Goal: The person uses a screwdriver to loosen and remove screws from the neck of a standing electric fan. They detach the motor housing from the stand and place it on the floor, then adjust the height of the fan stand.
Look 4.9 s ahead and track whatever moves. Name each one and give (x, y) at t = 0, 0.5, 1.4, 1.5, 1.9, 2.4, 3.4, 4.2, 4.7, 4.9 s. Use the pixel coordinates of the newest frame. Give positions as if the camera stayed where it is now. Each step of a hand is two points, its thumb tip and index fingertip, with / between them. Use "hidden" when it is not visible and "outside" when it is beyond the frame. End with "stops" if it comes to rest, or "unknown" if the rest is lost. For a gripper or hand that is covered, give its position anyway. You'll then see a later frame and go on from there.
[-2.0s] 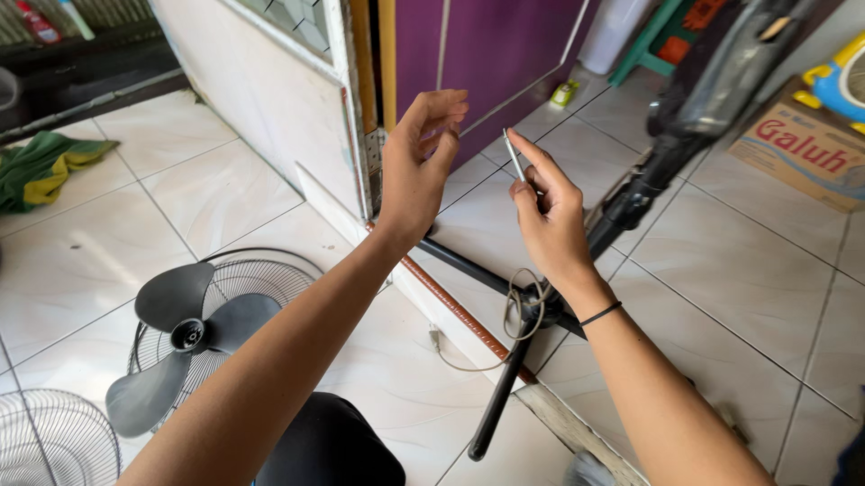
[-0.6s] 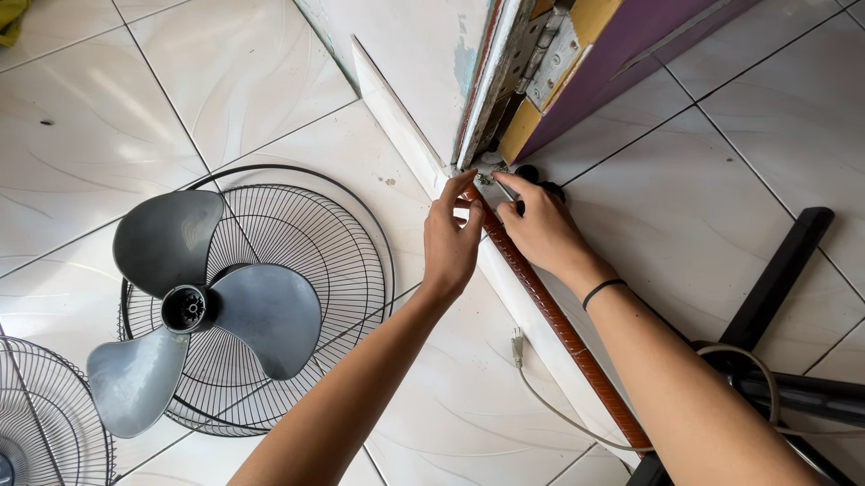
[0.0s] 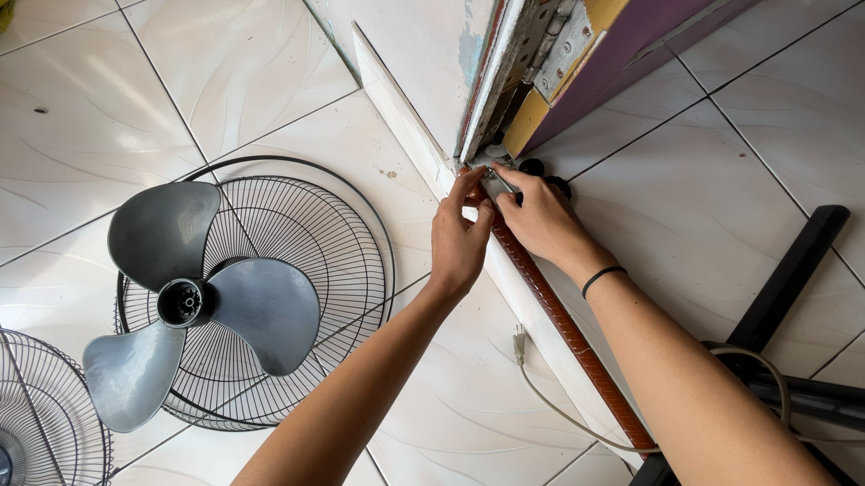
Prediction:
black-handled screwdriver: (515, 194) (521, 204) (624, 242) (655, 252) outside hidden hidden outside outside outside
black standing fan (stand with motor housing): (824, 401) (824, 401) (824, 401) (824, 401) (824, 401) (824, 401) outside outside outside outside
left hand: (486, 205)/(483, 169) (491, 213)/(481, 169) (557, 228)/(563, 166) (596, 232)/(604, 168) outside unknown
right hand: (508, 201)/(500, 170) (512, 205)/(508, 178) (608, 247)/(603, 196) (643, 267)/(640, 206) outside unknown

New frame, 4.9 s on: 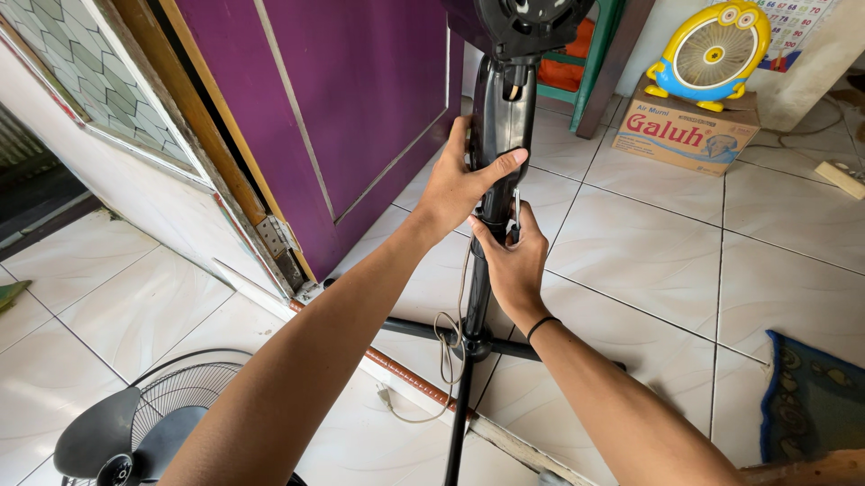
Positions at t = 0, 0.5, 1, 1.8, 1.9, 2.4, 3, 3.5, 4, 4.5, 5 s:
black-handled screwdriver: (515, 225) (515, 216) (516, 201) (517, 198) (525, 197) (535, 182) (509, 188) (517, 185) (524, 201) (526, 215) (522, 231)
left hand: (524, 155)/(486, 126) (535, 145)/(462, 124) (522, 141)/(448, 115) (518, 151)/(445, 110) (513, 150)/(466, 111) (529, 127)/(474, 91) (498, 141)/(430, 113) (480, 164)/(416, 118) (468, 215)/(462, 186) (503, 196)/(491, 178) (494, 182)/(487, 184)
right hand: (469, 216)/(490, 222) (465, 218)/(493, 214) (473, 201)/(482, 196) (484, 198)/(487, 188) (488, 198)/(492, 188) (496, 186)/(504, 178) (471, 196)/(478, 181) (497, 198)/(499, 160) (510, 209)/(512, 177) (517, 227)/(506, 205) (515, 238)/(507, 216)

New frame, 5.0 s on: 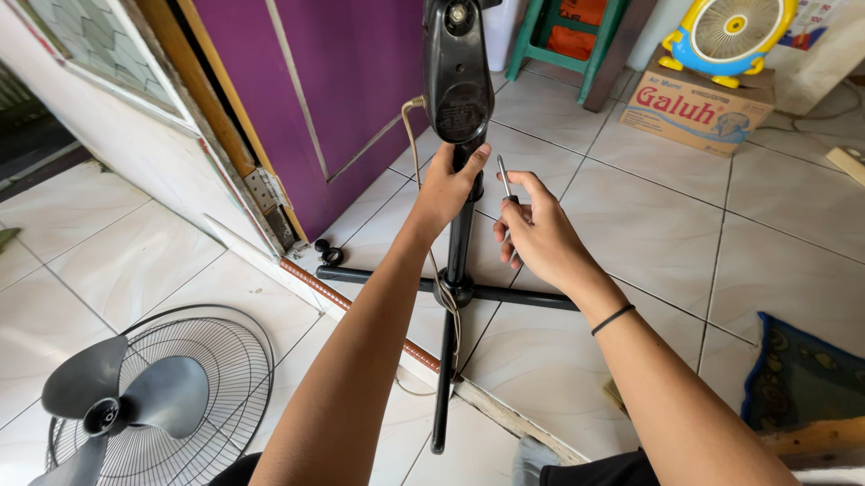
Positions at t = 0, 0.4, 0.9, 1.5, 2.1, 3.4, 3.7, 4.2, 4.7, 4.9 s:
black-handled screwdriver: (510, 198) (505, 210) (503, 209) (498, 211) (504, 193) (503, 201) (505, 206) (498, 193) stops
left hand: (486, 148)/(480, 150) (452, 156)/(460, 149) (471, 157)/(456, 147) (458, 165)/(478, 172) (475, 154)/(482, 135) (484, 173)/(475, 139) (478, 167)/(465, 137) (460, 170)/(464, 146) (465, 170)/(479, 155) (464, 170)/(479, 152)
right hand: (502, 205)/(496, 183) (502, 209)/(486, 193) (502, 201)/(480, 188) (496, 197)/(474, 190) (508, 181)/(476, 171) (501, 186)/(491, 184) (505, 184)/(494, 185) (502, 188)/(486, 175) (502, 186)/(482, 182) (502, 191)/(489, 178)

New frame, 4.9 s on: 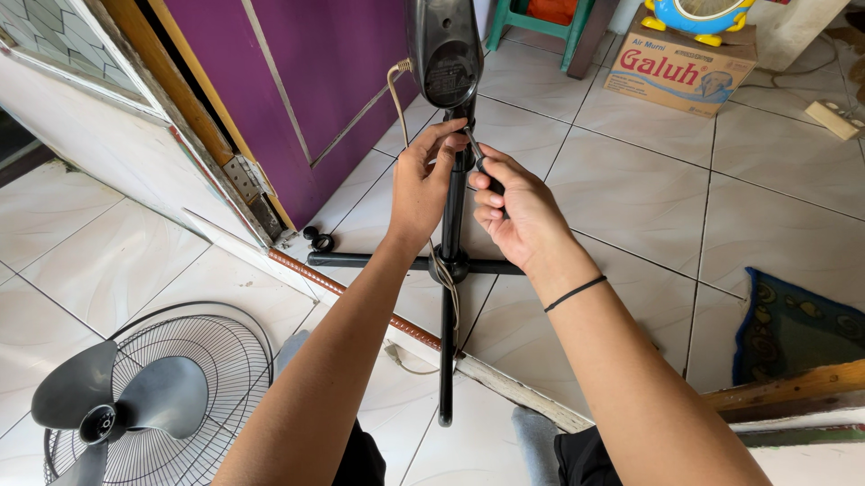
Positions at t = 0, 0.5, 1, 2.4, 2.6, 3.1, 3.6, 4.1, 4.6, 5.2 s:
black-handled screwdriver: (487, 169) (489, 162) (488, 156) (497, 161) (494, 155) (501, 159) (510, 150) stops
left hand: (451, 142)/(465, 122) (450, 149)/(442, 127) (464, 171)/(449, 149) (446, 143)/(446, 123) (443, 136)/(455, 112) (461, 140)/(475, 115) (453, 139)/(470, 120) (453, 139)/(471, 115) (451, 133)/(471, 117) (453, 171)/(462, 114)
right hand: (492, 162)/(477, 150) (490, 162)/(484, 147) (490, 162)/(480, 154) (505, 153)/(488, 150) (496, 156)/(490, 150) (508, 145)/(505, 139) (502, 144)/(523, 130) (502, 143)/(510, 142) (499, 145)/(504, 143) (505, 147)/(512, 144)

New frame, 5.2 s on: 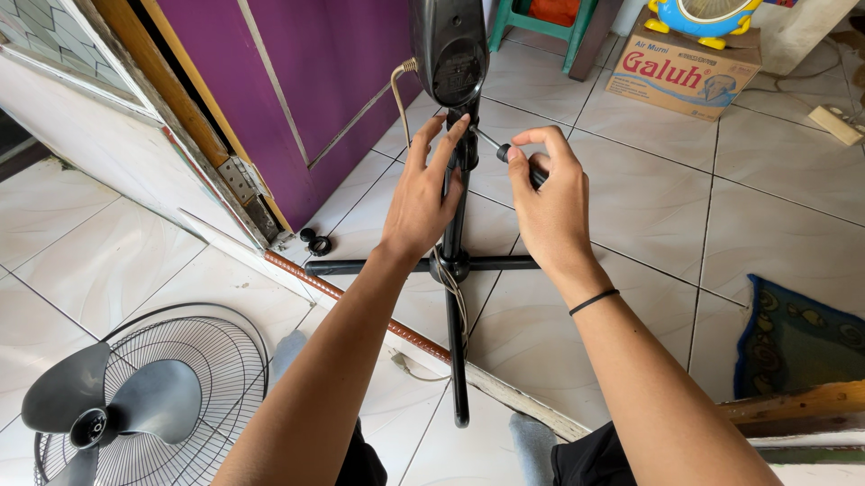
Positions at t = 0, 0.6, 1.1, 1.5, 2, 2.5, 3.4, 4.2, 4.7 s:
left hand: (455, 174)/(465, 116) (457, 170)/(467, 118) (458, 171)/(468, 118) (458, 172)/(466, 119) (457, 174)/(466, 119) (459, 171)/(466, 119) (457, 173)/(459, 120) (465, 146)/(448, 103) (467, 132)/(447, 97)
right hand: (508, 150)/(516, 148) (502, 156)/(510, 147) (505, 148)/(512, 143) (503, 148)/(511, 143) (506, 154)/(512, 141) (504, 149)/(514, 141) (502, 153)/(510, 138) (504, 151)/(512, 139) (516, 149)/(508, 182)

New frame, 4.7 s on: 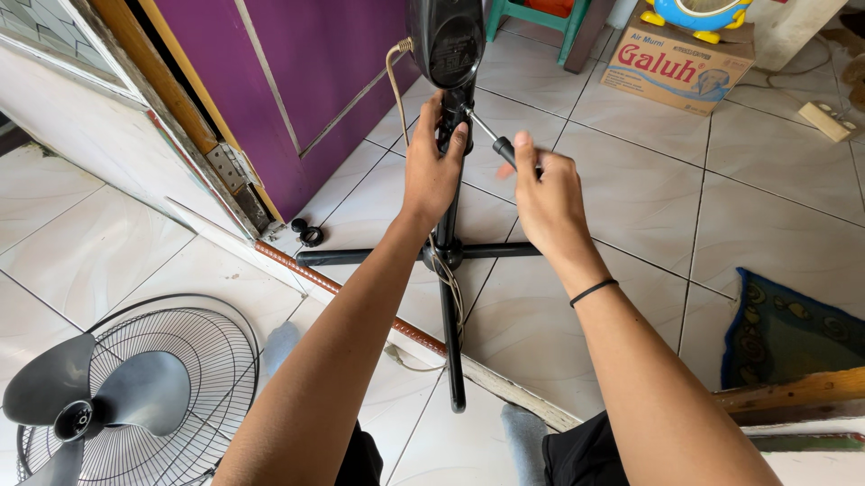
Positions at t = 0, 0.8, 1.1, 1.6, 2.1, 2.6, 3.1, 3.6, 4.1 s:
left hand: (464, 124)/(445, 88) (469, 136)/(449, 95) (470, 131)/(449, 91) (461, 123)/(439, 115) (453, 110)/(471, 99) (451, 108)/(473, 104) (450, 106)/(471, 102) (447, 104)/(471, 99) (455, 108)/(473, 105)
right hand: (514, 141)/(505, 175) (503, 147)/(515, 170) (510, 144)/(516, 141) (505, 143)/(515, 135) (515, 133)/(511, 132) (503, 139)/(511, 139) (505, 139)/(518, 143) (498, 145)/(515, 141) (500, 141)/(508, 147)

